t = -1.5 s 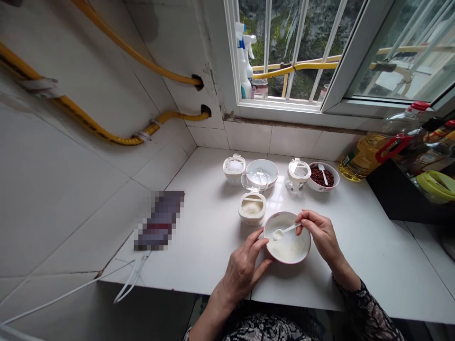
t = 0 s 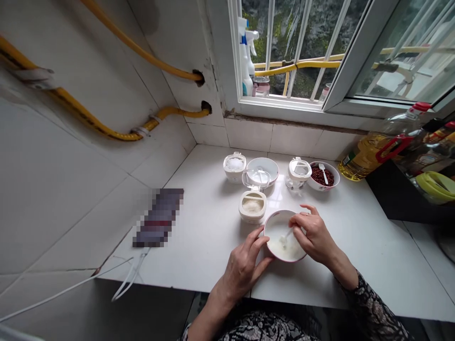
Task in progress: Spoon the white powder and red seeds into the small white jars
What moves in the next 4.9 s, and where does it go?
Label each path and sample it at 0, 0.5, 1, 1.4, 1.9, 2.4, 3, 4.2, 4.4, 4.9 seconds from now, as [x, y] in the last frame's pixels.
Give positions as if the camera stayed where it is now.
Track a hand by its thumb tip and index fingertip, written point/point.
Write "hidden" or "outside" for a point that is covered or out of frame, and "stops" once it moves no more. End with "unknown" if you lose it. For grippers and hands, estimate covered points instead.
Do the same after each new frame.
small white plastic spoon: [287, 236] [285, 233] [286, 228] [285, 229] [286, 229] [287, 221] [258, 202] [287, 230] stops
right hand: [296, 224]/[291, 231] [297, 221]/[292, 226] [299, 218]/[292, 224] [299, 217]/[293, 223] [299, 217]/[293, 222] [302, 210]/[298, 213] [281, 209]/[268, 210] [302, 218]/[298, 224] [302, 217]/[298, 224] [304, 215]/[299, 220]

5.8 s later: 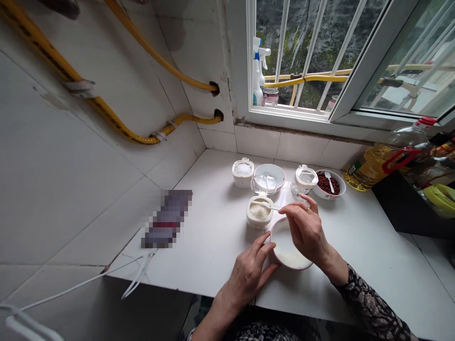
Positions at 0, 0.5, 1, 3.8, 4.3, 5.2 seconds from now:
small white plastic spoon: [269, 207] [290, 241] [290, 237] [287, 243] [291, 245] [296, 244]
right hand: [290, 214]/[278, 216] [302, 231]/[295, 238] [306, 225]/[301, 231] [301, 240]/[294, 244] [304, 240]/[296, 246] [312, 238]/[306, 243]

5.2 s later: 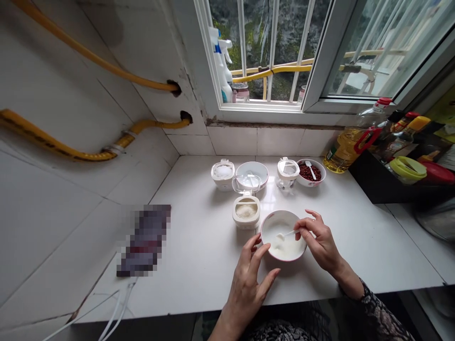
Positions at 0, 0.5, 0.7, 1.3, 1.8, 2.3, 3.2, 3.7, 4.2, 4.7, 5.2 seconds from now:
small white plastic spoon: [287, 235] [281, 219] [261, 205] [248, 210] [251, 212] [257, 205] [296, 221] [299, 231] [294, 252] [301, 239] [291, 256]
left hand: [271, 264]/[269, 245] [268, 262]/[269, 245] [267, 262]/[270, 245] [265, 264]/[270, 245] [265, 262]/[270, 245] [265, 261]/[269, 245] [266, 260]/[269, 245] [267, 258]/[269, 251] [269, 259]/[268, 253] stops
right hand: [301, 226]/[296, 232] [298, 209]/[293, 213] [282, 204]/[274, 207] [264, 203]/[253, 212] [268, 210]/[257, 215] [270, 199]/[267, 202] [307, 213]/[299, 220] [307, 232]/[299, 241] [313, 247]/[301, 256] [318, 256]/[304, 257] [310, 258]/[297, 259]

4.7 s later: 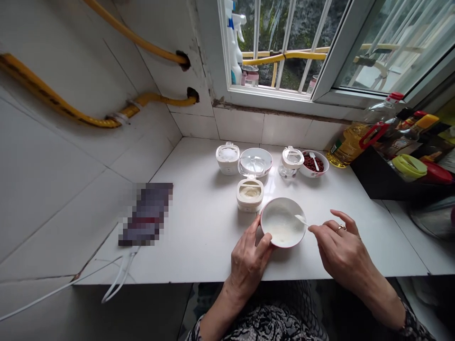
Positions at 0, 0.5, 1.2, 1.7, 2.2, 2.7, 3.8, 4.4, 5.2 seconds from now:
small white plastic spoon: [303, 222] [292, 237] [286, 239] [285, 221] [288, 225] [285, 229] [286, 201] [267, 189] [281, 213]
right hand: [319, 237]/[305, 238] [310, 240]/[298, 240] [309, 237]/[294, 237] [300, 229]/[286, 227] [309, 236]/[293, 235] [301, 225]/[293, 231] [304, 196]/[298, 198] [286, 190]/[279, 191] [288, 201]/[288, 205]

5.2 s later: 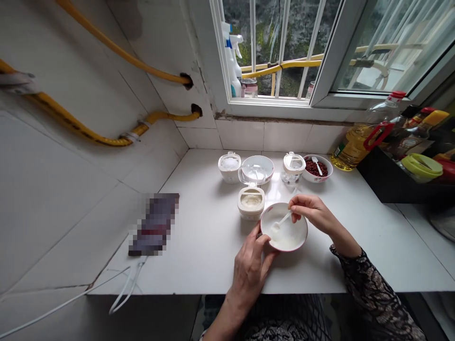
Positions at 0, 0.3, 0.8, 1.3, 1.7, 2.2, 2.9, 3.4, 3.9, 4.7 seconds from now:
small white plastic spoon: [282, 221] [284, 218] [272, 190] [281, 205] [283, 231] [287, 220] [264, 198] [284, 213] [278, 228] [285, 216]
right hand: [289, 207]/[289, 212] [293, 204]/[294, 207] [286, 189]/[285, 191] [294, 195]/[291, 198] [291, 213]/[287, 221] [298, 204]/[296, 207] [280, 197]/[273, 201] [297, 201]/[293, 206] [288, 214]/[286, 222] [300, 205]/[297, 207]

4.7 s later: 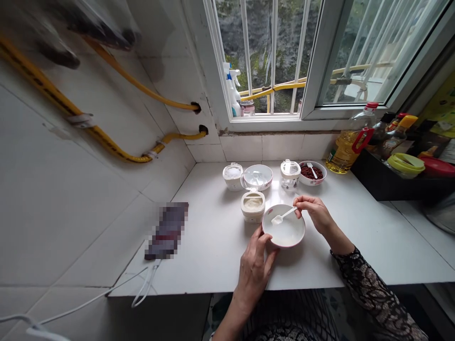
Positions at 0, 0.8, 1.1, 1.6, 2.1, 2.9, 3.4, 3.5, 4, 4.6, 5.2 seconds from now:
small white plastic spoon: [284, 215] [265, 198] [286, 213] [282, 224] [284, 217] [261, 203] [292, 220] [291, 228] [286, 224] [282, 226] [284, 216]
right hand: [295, 204]/[294, 206] [280, 197]/[275, 200] [293, 202]/[290, 209] [289, 210]/[288, 215] [295, 205]/[293, 208] [271, 202]/[266, 207] [297, 208]/[294, 215] [296, 214]/[292, 221] [294, 211]/[292, 219] [290, 213]/[288, 219] [296, 204]/[295, 207]

